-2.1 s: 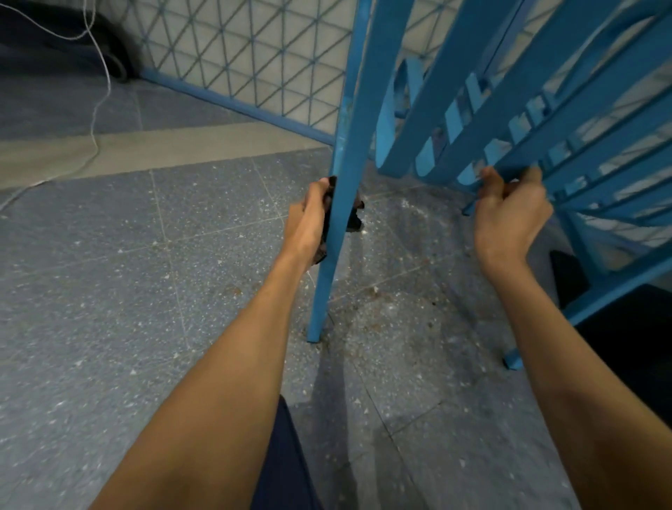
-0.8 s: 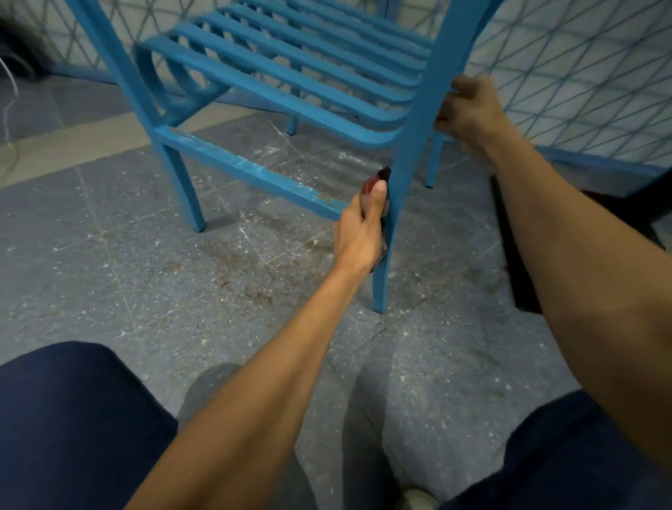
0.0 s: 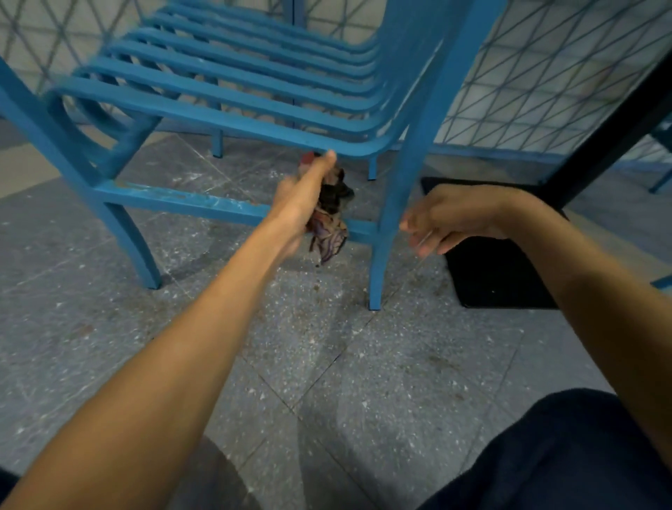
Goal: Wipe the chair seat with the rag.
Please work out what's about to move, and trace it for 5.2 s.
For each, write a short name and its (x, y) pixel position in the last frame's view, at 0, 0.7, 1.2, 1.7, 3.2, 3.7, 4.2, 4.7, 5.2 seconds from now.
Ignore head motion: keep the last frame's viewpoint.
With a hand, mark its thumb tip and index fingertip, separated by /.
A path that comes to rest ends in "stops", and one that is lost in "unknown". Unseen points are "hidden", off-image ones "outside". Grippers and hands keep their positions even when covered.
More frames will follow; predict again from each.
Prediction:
blue slatted metal chair: (273, 95) (273, 87) (274, 87) (294, 89) (291, 91) (291, 91) (291, 91) (291, 91) (274, 92)
red patterned rag: (329, 210) (343, 202) (309, 198) (331, 216) (375, 227) (357, 232) (361, 236) (286, 220) (279, 212)
left hand: (335, 152)/(337, 176) (352, 201)/(336, 200) (308, 205)/(292, 204) (327, 231)/(322, 208) (378, 254)/(399, 237) (375, 243)/(372, 211) (365, 243)/(355, 208) (293, 246)/(282, 176) (55, 77)/outside
right hand: (402, 229)/(404, 236) (379, 194)/(386, 192) (382, 198)/(393, 199) (402, 197)/(411, 198) (420, 238)/(417, 236) (374, 235)/(372, 244) (352, 220)/(365, 223) (280, 247)/(283, 192) (295, 199)/(303, 204)

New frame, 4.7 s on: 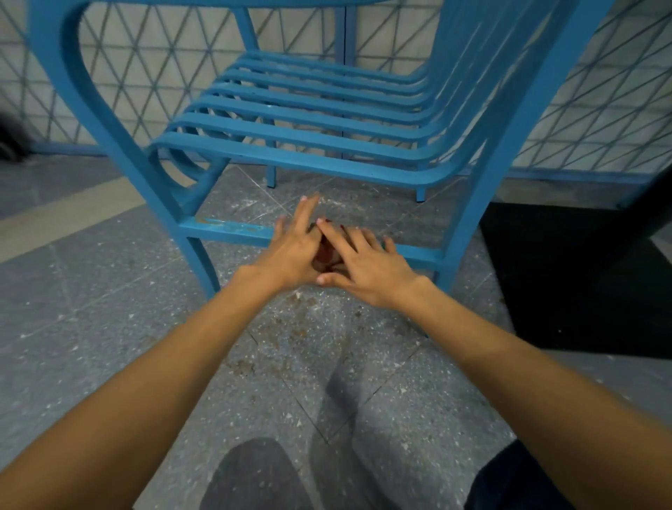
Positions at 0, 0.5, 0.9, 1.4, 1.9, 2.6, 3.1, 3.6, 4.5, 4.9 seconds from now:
blue slatted metal chair: (336, 126) (320, 130) (320, 131) (296, 157) (288, 161) (280, 155) (263, 161) (266, 156) (284, 154) (284, 150)
red patterned rag: (327, 250) (320, 242) (279, 234) (274, 258) (319, 260) (183, 259) (186, 260) (247, 271) (184, 265) (301, 261)
left hand: (333, 275)/(324, 207) (140, 131)/(96, 105) (130, 146)/(105, 121) (87, 186)/(61, 168) (91, 186)/(48, 157) (78, 179)/(70, 161) (58, 185)/(88, 190) (60, 187)/(85, 188) (156, 266)/(140, 266) (150, 257)/(134, 269)
right hand: (319, 276)/(324, 223) (336, 229)/(343, 234) (287, 232)/(294, 212) (281, 245)/(298, 251) (328, 251)/(349, 265) (194, 254)/(187, 235) (186, 255)/(200, 252) (250, 291)/(251, 252) (210, 296)/(205, 254) (298, 267)/(310, 256)

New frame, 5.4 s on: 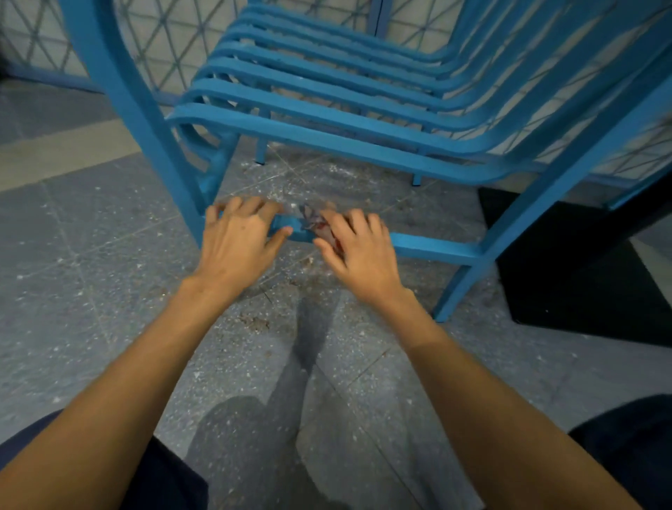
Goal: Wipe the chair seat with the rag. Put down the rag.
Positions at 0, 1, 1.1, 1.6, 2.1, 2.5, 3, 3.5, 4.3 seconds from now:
blue slatted metal chair: (352, 110) (362, 111) (361, 106) (366, 102) (362, 106) (361, 102) (365, 103) (363, 106) (353, 101)
red patterned rag: (317, 223) (425, 233) (399, 235) (437, 238) (438, 237) (435, 231) (438, 249) (263, 218) (163, 182)
left hand: (287, 228)/(278, 209) (315, 241)/(302, 223) (316, 240)/(305, 223) (372, 253)/(370, 231) (373, 252)/(374, 228) (377, 247)/(377, 218) (329, 240)/(324, 220) (243, 225)/(250, 203) (198, 226)/(182, 186)
right hand: (321, 235)/(330, 217) (432, 262)/(438, 231) (406, 263)/(410, 225) (444, 269)/(456, 237) (447, 266)/(455, 236) (444, 255)/(449, 224) (440, 269)/(443, 230) (280, 247)/(273, 204) (242, 228)/(246, 205)

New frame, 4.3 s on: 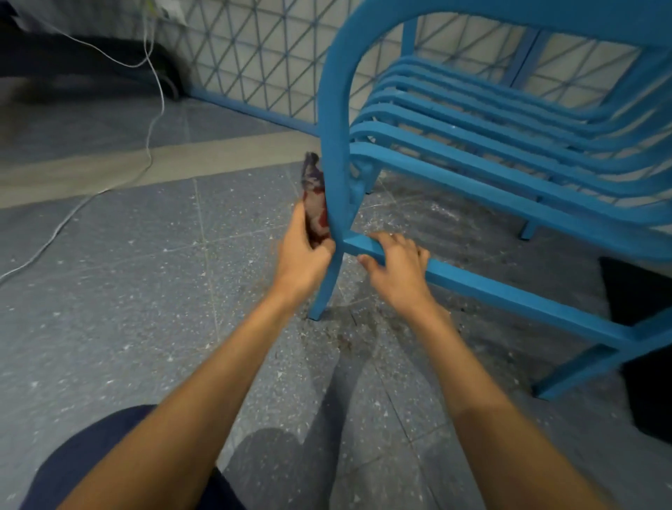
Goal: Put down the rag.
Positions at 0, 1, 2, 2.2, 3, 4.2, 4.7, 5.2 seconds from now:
blue slatted metal chair: (504, 152) (506, 155) (501, 148) (499, 147) (497, 158) (463, 139) (463, 151) (463, 151)
red patterned rag: (314, 200) (320, 179) (320, 261) (325, 213) (319, 262) (482, 319) (562, 373) (448, 364)
left hand: (331, 243)/(327, 206) (341, 202)/(322, 170) (326, 277)/(328, 267) (326, 240)/(338, 225) (336, 285)/(344, 255) (492, 354)/(489, 328) (493, 238)/(466, 254) (477, 288)/(467, 296)
right hand: (362, 251)/(368, 230) (367, 248)/(371, 227) (371, 249)/(378, 225) (371, 249)/(380, 226) (478, 290)/(481, 280) (548, 331)/(542, 333) (580, 365)/(546, 355) (439, 369)/(450, 369)

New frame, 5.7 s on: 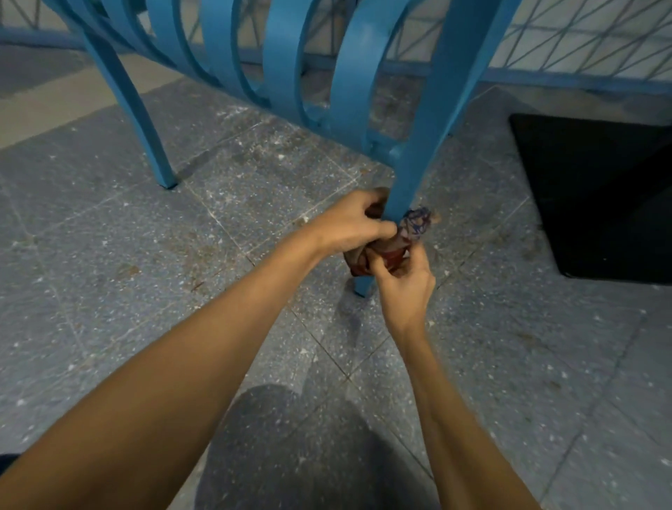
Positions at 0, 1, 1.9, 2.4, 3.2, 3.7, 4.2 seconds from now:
blue slatted metal chair: (294, 42) (332, 57) (336, 33) (336, 33) outside outside outside
red patterned rag: (391, 244) (383, 290) (369, 276) (387, 234) (427, 138) (619, 127) (525, 217)
left hand: (392, 231)/(404, 206) (417, 222)/(409, 209) (351, 200)/(356, 213) (342, 209)/(358, 214) (255, 90)/(295, 94) (389, 130)/(420, 106) (380, 207)/(387, 201)
right hand: (373, 253)/(389, 242) (377, 300)/(394, 280) (357, 279)/(375, 267) (363, 230)/(395, 226) (404, 137)/(460, 104) (601, 143)/(632, 107) (513, 199)/(517, 207)

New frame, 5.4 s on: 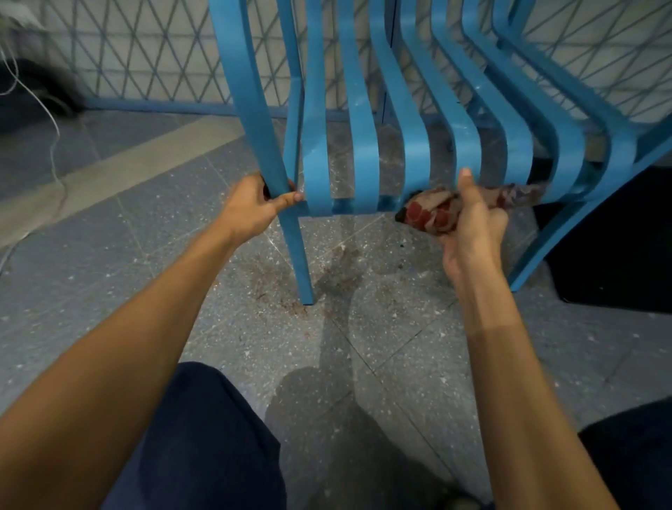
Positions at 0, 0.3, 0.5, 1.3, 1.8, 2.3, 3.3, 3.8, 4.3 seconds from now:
blue slatted metal chair: (420, 116) (429, 114) (439, 104) (475, 62) (471, 62) (470, 65) (481, 61) (486, 64) (490, 64)
red patterned rag: (446, 208) (462, 199) (496, 190) (612, 175) (554, 211) (497, 252) (605, 204) (564, 234) (565, 238)
left hand: (302, 195)/(294, 187) (313, 201)/(300, 193) (346, 214)/(330, 210) (553, 210)/(534, 192) (475, 203)/(473, 190) (475, 198)/(465, 184) (558, 185)/(533, 173) (507, 175)/(486, 174) (512, 175)/(488, 169)
right hand: (456, 176)/(461, 187) (464, 167)/(467, 173) (497, 149)/(501, 159) (594, 153)/(620, 147) (554, 204)/(557, 195) (495, 244)/(499, 244) (598, 195)/(610, 186) (564, 222)/(588, 217) (565, 229)/(573, 228)

